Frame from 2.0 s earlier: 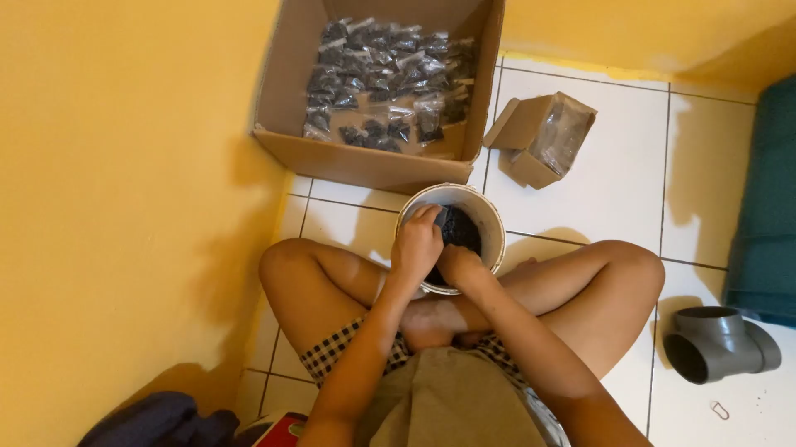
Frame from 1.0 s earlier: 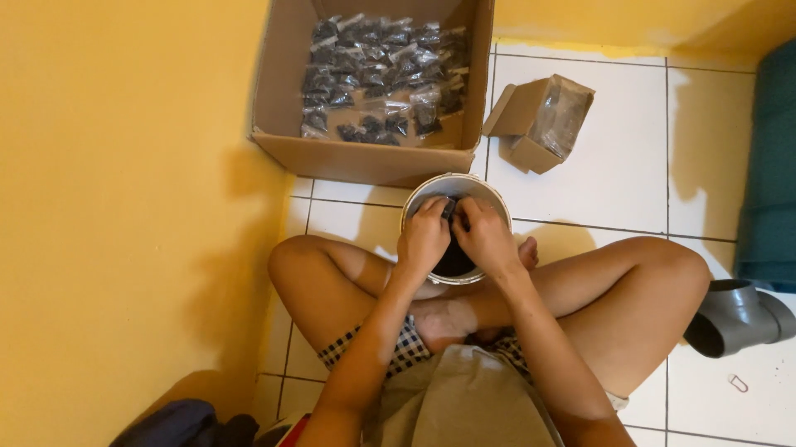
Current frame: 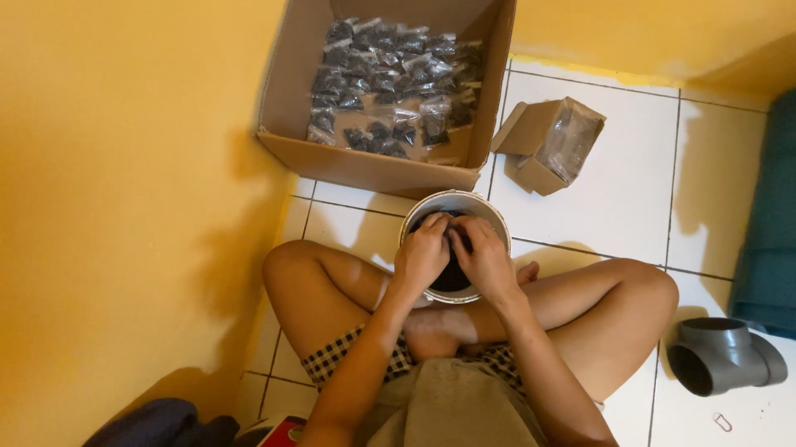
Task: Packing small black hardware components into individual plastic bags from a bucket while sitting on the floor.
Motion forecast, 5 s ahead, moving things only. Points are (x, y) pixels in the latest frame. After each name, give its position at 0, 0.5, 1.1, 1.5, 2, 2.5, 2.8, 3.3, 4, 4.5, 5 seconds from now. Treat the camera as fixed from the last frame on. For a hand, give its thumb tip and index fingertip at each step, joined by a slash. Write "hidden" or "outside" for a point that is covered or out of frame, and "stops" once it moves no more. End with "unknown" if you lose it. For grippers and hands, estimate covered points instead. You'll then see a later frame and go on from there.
right hand: (453, 234)/(451, 224) (457, 238)/(450, 228) (457, 243)/(451, 231) (463, 237)/(462, 234) (448, 268)/(451, 252) (446, 279)/(453, 259) (455, 286)/(457, 266) (456, 277)/(458, 269) (456, 270)/(458, 274) (456, 258)/(458, 259) (451, 226)/(453, 216)

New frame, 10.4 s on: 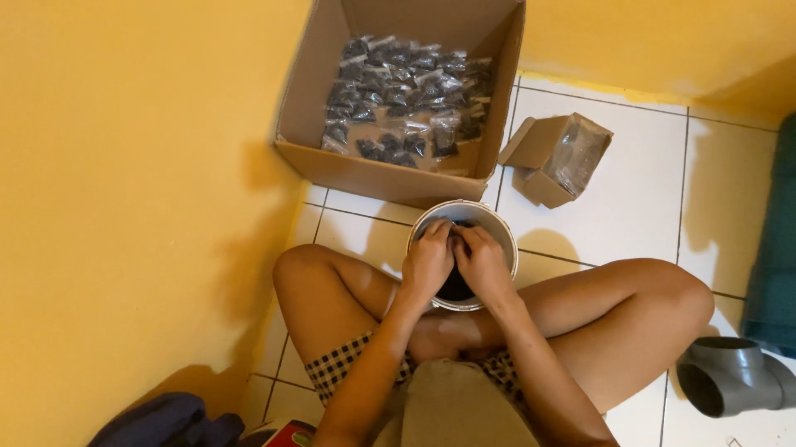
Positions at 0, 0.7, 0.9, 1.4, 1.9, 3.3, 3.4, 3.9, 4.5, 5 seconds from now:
right hand: (457, 242)/(452, 229) (458, 234)/(453, 215) (458, 234)/(453, 216) (455, 259)/(463, 250) (456, 280)/(459, 266) (454, 287)/(453, 284) (453, 286)/(453, 284) (450, 285)/(453, 283) (464, 228)/(462, 222) (465, 227)/(463, 223)

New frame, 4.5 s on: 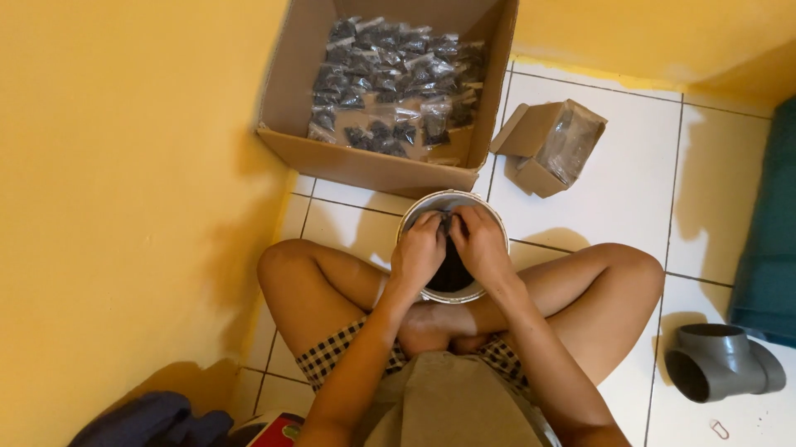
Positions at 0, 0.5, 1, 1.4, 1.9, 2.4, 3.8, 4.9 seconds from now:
right hand: (455, 220)/(453, 213) (456, 218)/(454, 214) (471, 212)/(463, 208) (453, 217)/(451, 217) (455, 218)/(449, 221) (449, 211)/(448, 223) (452, 213)/(448, 214) (445, 216)/(444, 212)

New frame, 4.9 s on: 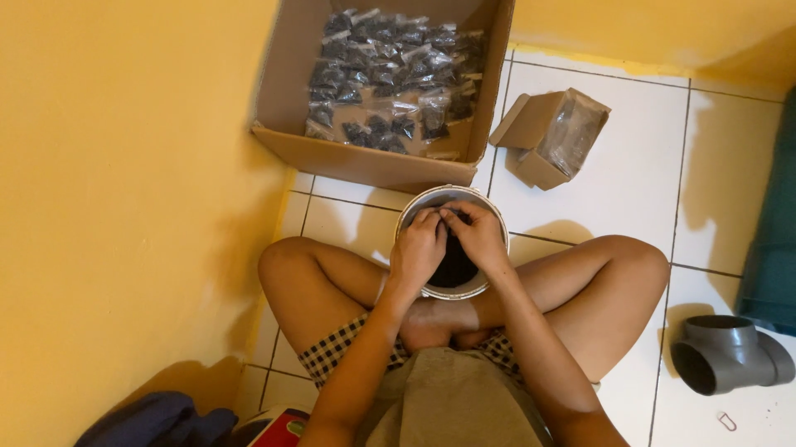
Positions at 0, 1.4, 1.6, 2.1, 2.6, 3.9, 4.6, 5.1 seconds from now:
right hand: (444, 212)/(443, 208) (452, 217)/(442, 203) (451, 219)/(447, 210) (446, 216)/(445, 206) (449, 213)/(446, 210) (462, 212)/(452, 196) (454, 212)/(457, 190) (454, 214)/(448, 196)

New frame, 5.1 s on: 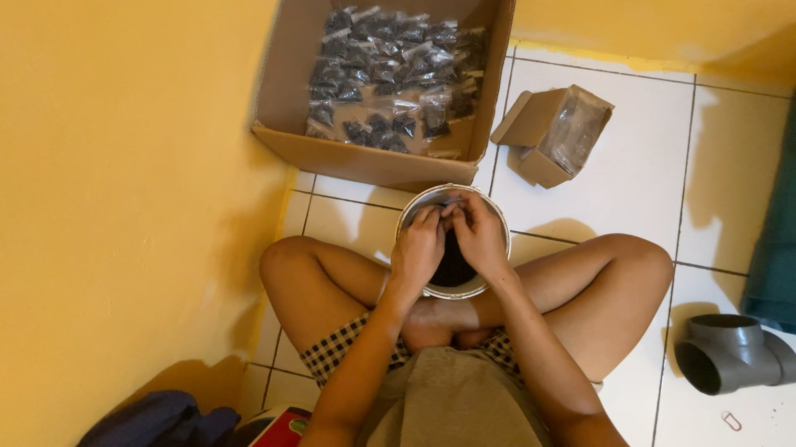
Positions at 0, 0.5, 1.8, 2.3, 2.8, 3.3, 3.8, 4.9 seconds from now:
right hand: (455, 212)/(448, 194) (455, 217)/(441, 203) (451, 213)/(451, 208) (449, 214)/(450, 208) (443, 220)/(443, 214) (457, 211)/(443, 196) (446, 210)/(446, 203) (449, 216)/(449, 204)

